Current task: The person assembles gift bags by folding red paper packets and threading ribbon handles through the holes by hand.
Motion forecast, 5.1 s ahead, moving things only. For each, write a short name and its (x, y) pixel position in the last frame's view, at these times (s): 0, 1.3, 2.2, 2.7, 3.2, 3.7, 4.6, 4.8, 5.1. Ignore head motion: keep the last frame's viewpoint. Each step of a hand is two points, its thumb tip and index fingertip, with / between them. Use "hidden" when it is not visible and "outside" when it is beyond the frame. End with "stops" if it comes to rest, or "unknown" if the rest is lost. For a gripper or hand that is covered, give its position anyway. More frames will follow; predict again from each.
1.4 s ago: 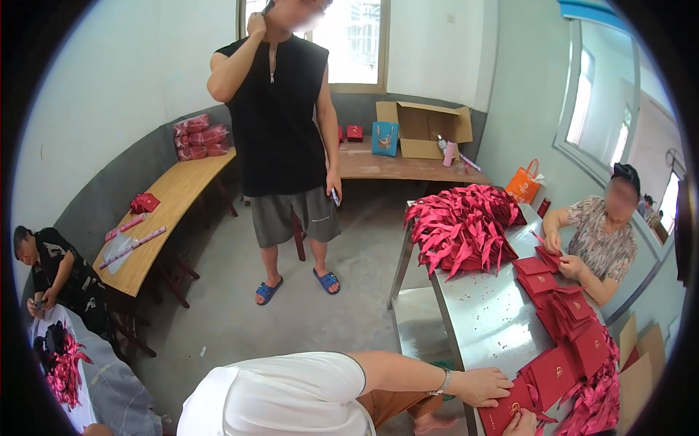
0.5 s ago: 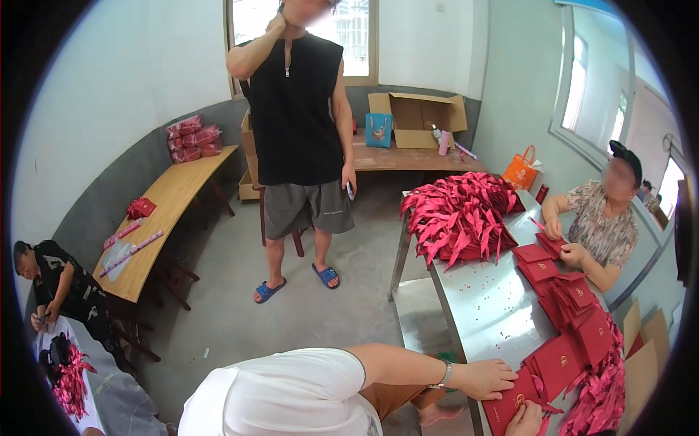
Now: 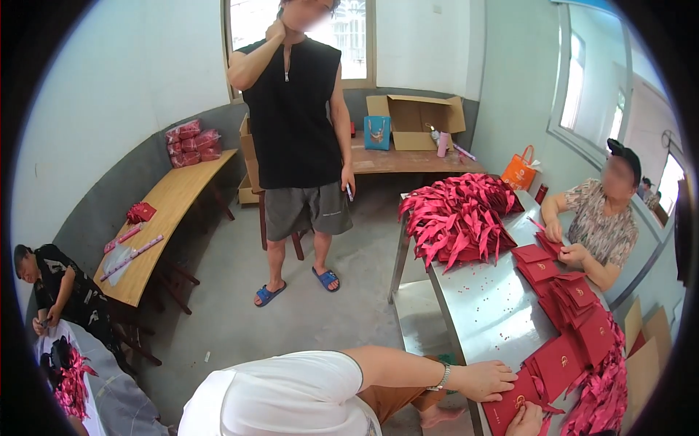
left hand: (497, 399)/(509, 388) (497, 399)/(510, 387) (498, 367)/(498, 364) (500, 332)/(499, 339) (500, 342)/(504, 337) (494, 334)/(492, 330) (333, 302)/(329, 300) (304, 339)/(295, 333) (318, 359)/(314, 355)

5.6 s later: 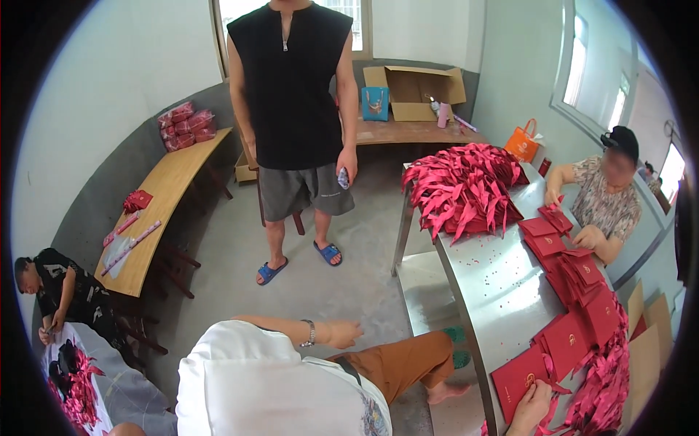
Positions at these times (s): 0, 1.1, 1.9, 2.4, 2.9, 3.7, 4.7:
left hand: (352, 345)/(355, 337) (311, 343)/(312, 338) (320, 344)/(324, 338) (324, 345)/(327, 338) (323, 345)/(326, 339) (320, 341)/(326, 336) (524, 385)/(544, 367)
right hand: (534, 387)/(537, 383) (533, 386)/(536, 381) (532, 386)/(536, 382) (532, 386)/(536, 382) (533, 383)/(537, 379) (534, 387)/(536, 383) (552, 394)/(556, 392)

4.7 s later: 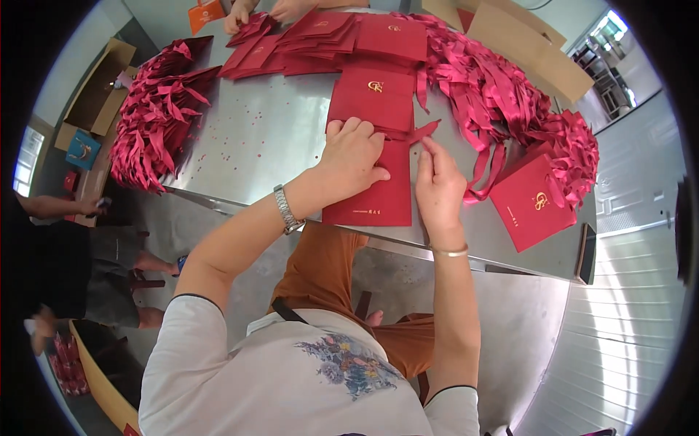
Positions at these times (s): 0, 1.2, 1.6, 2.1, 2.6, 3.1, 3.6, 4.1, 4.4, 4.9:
red paper gift bag with gold logo: (369, 185) (383, 207) (384, 210) (384, 209) (384, 210) (384, 209) (382, 212) (382, 215) (381, 208) (350, 209)
left hand: (383, 173)/(379, 137) (391, 170)/(397, 164) (389, 169)/(394, 163) (391, 167)/(396, 158) (388, 165)/(395, 160) (388, 165)/(392, 159) (387, 168)/(395, 163) (387, 169)/(395, 164) (388, 164)/(396, 161) (363, 164)/(365, 162)
right hand: (422, 151)/(424, 144) (406, 175)/(410, 173) (405, 176)/(408, 173) (405, 171)/(409, 169) (399, 166)/(403, 168) (400, 171)/(403, 171) (405, 175)/(410, 175) (402, 173)/(406, 175) (400, 169)/(405, 170) (377, 173)/(384, 174)

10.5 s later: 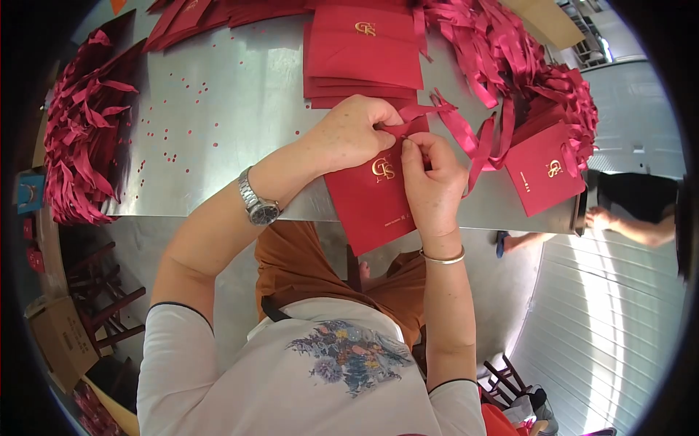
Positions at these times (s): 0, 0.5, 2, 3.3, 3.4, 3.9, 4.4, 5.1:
red paper gift bag with gold logo: (379, 186) (383, 189) (383, 198) (385, 185) (387, 185) (404, 184) (405, 192) (408, 205)
pink satin ribbon: (424, 161) (406, 138) (417, 157) (445, 193) (444, 199) (485, 187) (461, 177) (412, 194)
left hand: (389, 137)/(397, 130) (395, 143)/(407, 134) (345, 118)/(351, 104) (356, 146)/(350, 129) (360, 145)/(354, 129) (377, 148)/(374, 130) (384, 152)/(389, 139) (384, 168)/(384, 153)
right hand: (407, 141)/(412, 140) (403, 141)/(415, 126) (401, 160)/(419, 143) (469, 224)/(474, 214) (474, 226)/(477, 219) (523, 238)/(528, 224) (454, 200)/(477, 164) (411, 179)/(415, 167)

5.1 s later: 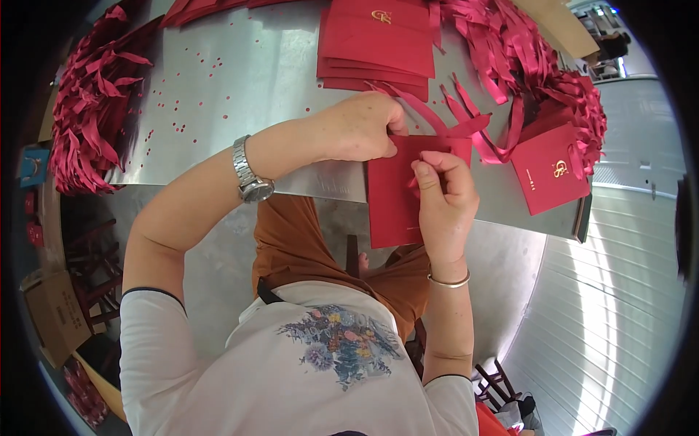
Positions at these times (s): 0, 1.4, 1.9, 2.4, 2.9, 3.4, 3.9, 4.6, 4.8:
red paper gift bag with gold logo: (413, 191) (405, 192) (406, 194) (410, 191) (418, 182) (419, 185) (420, 165) (408, 163) (407, 166)
pink satin ribbon: (417, 180) (406, 190) (409, 164) (392, 146) (391, 133) (401, 146) (429, 143) (421, 159) (423, 162)
left hand: (390, 152)/(392, 138) (388, 156)/(396, 153) (384, 157)/(391, 145) (376, 149)/(387, 135) (373, 142)/(384, 130) (384, 141)/(393, 143) (365, 129)/(369, 130) (353, 126)/(355, 130) (353, 129)/(356, 133)
right hand: (417, 165)/(422, 153) (405, 166)/(410, 160) (401, 156)/(404, 152) (395, 148)/(401, 141) (387, 137)/(400, 129) (390, 153)/(411, 146) (393, 180)/(404, 166) (403, 202)/(439, 171) (438, 156)/(446, 146)

